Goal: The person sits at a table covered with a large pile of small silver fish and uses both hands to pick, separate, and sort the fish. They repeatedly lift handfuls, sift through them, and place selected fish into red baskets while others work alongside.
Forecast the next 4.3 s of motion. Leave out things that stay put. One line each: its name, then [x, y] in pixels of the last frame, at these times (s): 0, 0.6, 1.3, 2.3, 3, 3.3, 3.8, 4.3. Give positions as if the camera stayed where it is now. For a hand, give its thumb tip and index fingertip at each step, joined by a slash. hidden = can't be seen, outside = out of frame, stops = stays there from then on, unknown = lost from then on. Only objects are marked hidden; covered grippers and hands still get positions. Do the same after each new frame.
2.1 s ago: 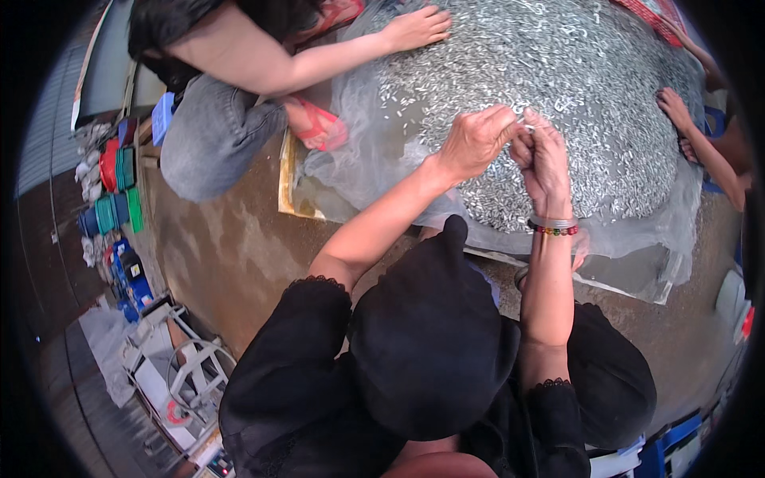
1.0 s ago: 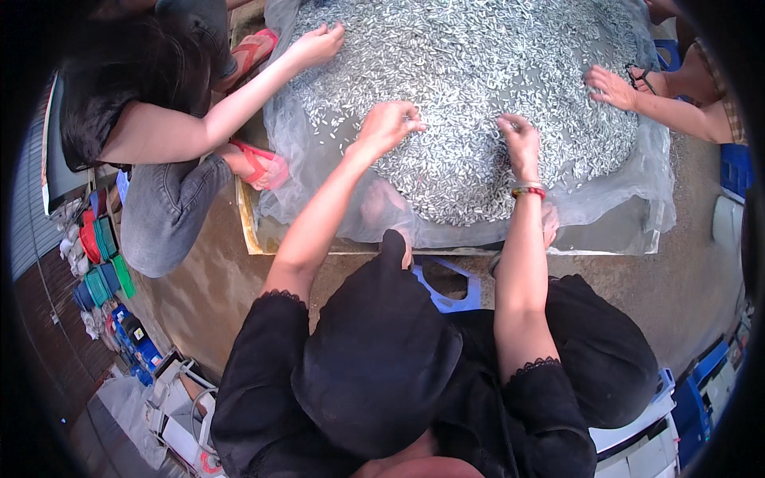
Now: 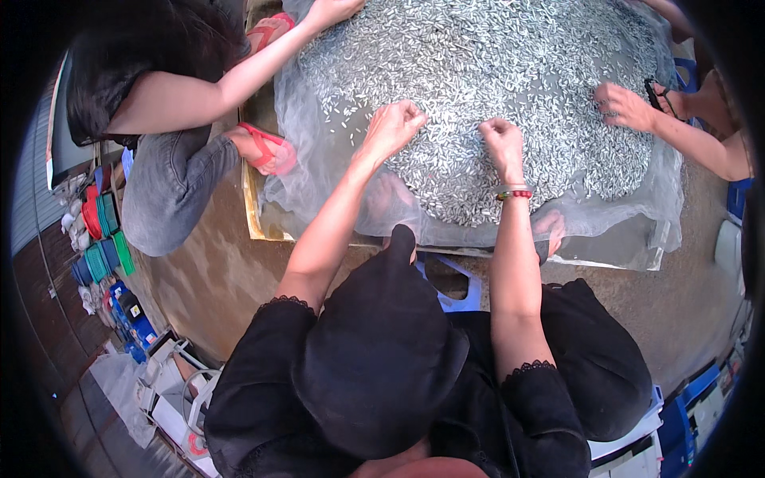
handful of small silver fish: hidden hidden [491, 129] hidden hidden [544, 134] [570, 152] [513, 134]
left hand: [433, 125]/[419, 123] [409, 112]/[416, 118] [435, 129]/[426, 121] [493, 131]/[491, 129] [523, 124]/[513, 114] [481, 79]/[483, 63] [447, 123]/[443, 112] [445, 106]/[436, 91]
right hand: [482, 125]/[482, 126] [479, 120]/[473, 118] [471, 126]/[474, 127] [570, 144]/[572, 121] [522, 122]/[511, 101] [560, 127]/[548, 105] [585, 138]/[580, 130] [520, 107]/[512, 115]

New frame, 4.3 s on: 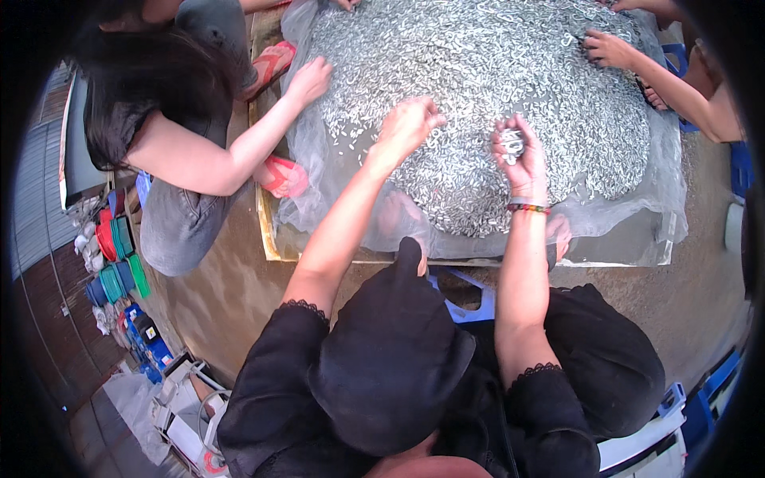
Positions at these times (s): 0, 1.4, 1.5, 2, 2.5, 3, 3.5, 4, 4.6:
handful of small silver fish: [512, 143] [495, 124] [475, 122] [488, 136] [496, 131] [493, 131] [501, 132] [505, 143] [476, 135]
left hand: [445, 122]/[435, 108] [419, 110]/[420, 123] [432, 129]/[420, 129] [410, 138]/[400, 137] [424, 120]/[415, 120] [442, 136]/[435, 135] [430, 107]/[430, 112] [434, 113]/[434, 121] [431, 111]/[431, 120]
right hand: [516, 116]/[509, 125] [475, 115]/[484, 124] [457, 123]/[469, 120] [468, 133]/[471, 132] [474, 124]/[476, 126] [472, 125]/[476, 130] [479, 124]/[482, 133] [505, 114]/[499, 121] [465, 113]/[461, 108]

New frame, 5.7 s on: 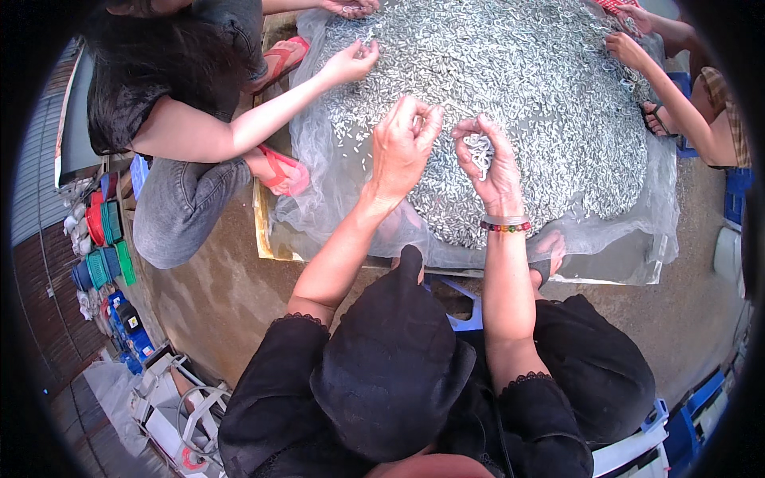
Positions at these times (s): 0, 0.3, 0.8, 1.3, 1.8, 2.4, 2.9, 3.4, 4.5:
handful of small silver fish: [479, 152] [486, 145] [508, 139] [510, 160] [537, 161] [520, 153] hidden hidden hidden
left hand: [439, 112]/[427, 117] [447, 121]/[439, 131] [444, 119]/[443, 132] [430, 147]/[427, 162] [428, 133]/[426, 130] [446, 141]/[431, 136] [517, 150]/[533, 137] [462, 138]/[475, 128] [450, 152]/[453, 149]
right hand: [486, 118]/[466, 126] [479, 117]/[473, 117] [480, 120]/[481, 114] [511, 140]/[503, 139] [547, 141]/[536, 139] [541, 141]/[531, 130] [516, 137]/[506, 127] [592, 38]/[578, 41] [489, 166]/[482, 151]

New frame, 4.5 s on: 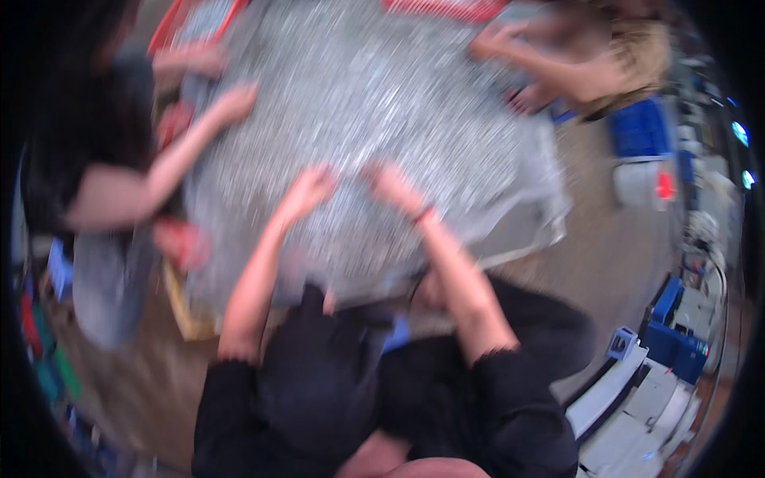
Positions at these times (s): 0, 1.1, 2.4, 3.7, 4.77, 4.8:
left hand: [331, 180]/[334, 176] [298, 175]/[305, 179] [337, 169]/[322, 169] [339, 170]/[328, 174] [353, 165]/[352, 158] [358, 168]/[358, 158]
right hand: [371, 183]/[363, 170] [393, 144]/[385, 144] [386, 151]/[383, 144] [396, 151]/[394, 166] [379, 157]/[360, 151] [376, 157]/[358, 151]

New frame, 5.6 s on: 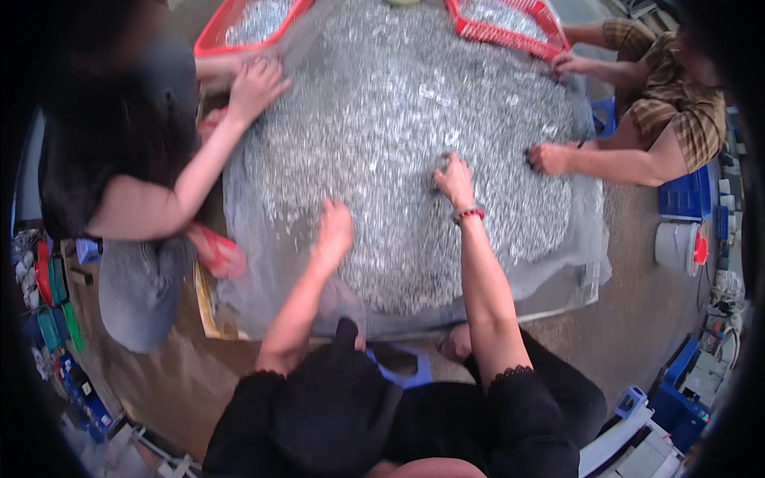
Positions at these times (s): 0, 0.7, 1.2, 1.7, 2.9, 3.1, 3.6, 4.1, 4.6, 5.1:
handful of small silver fish: hidden hidden [452, 230] [439, 234] [492, 221] [493, 233] [485, 230] [476, 227] [452, 226] [446, 232]
left hand: [348, 226]/[338, 205] [377, 227]/[363, 209] [386, 244]/[391, 233] [379, 242]/[376, 230] [380, 229]/[384, 218] [391, 232]/[396, 222] [389, 236]/[381, 229] [373, 224]/[373, 218] [379, 211]/[376, 207] [374, 210]/[372, 200]
right hand: [439, 165]/[447, 153] [387, 223]/[389, 210] [446, 240]/[440, 224] [431, 241]/[428, 232] [498, 217]/[493, 204] [493, 230]/[489, 223] [446, 253]/[457, 249] [463, 225]/[469, 232] [464, 215]/[450, 204] [455, 209]/[439, 203]

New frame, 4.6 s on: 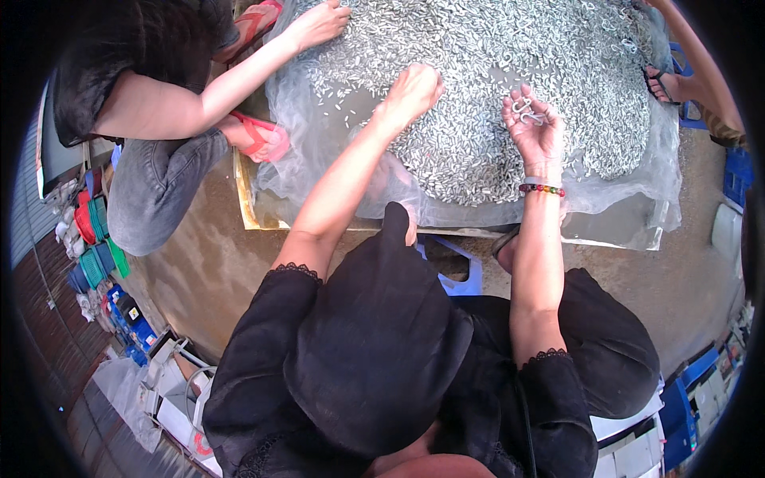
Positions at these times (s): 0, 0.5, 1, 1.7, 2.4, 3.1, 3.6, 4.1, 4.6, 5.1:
handful of small silver fish: [525, 111] [518, 115] hidden hidden hidden [547, 112] [542, 107] [512, 102] [497, 108] [479, 123]
left hand: [441, 87]/[437, 83] [436, 83]/[433, 74] [388, 87]/[386, 78] [403, 88]/[414, 92] [447, 95]/[438, 88] [460, 89]/[462, 77] [388, 97]/[386, 90] [378, 83]/[379, 75] [385, 87]/[371, 86] [451, 94]/[442, 79]
right hand: [539, 100]/[522, 88] [528, 91]/[510, 82] [437, 98]/[444, 94] [523, 125]/[518, 105] [524, 131]/[524, 123] [552, 97]/[548, 95] [552, 83]/[544, 92] [512, 73]/[502, 80] [496, 85]/[485, 80] [487, 101]/[471, 96]

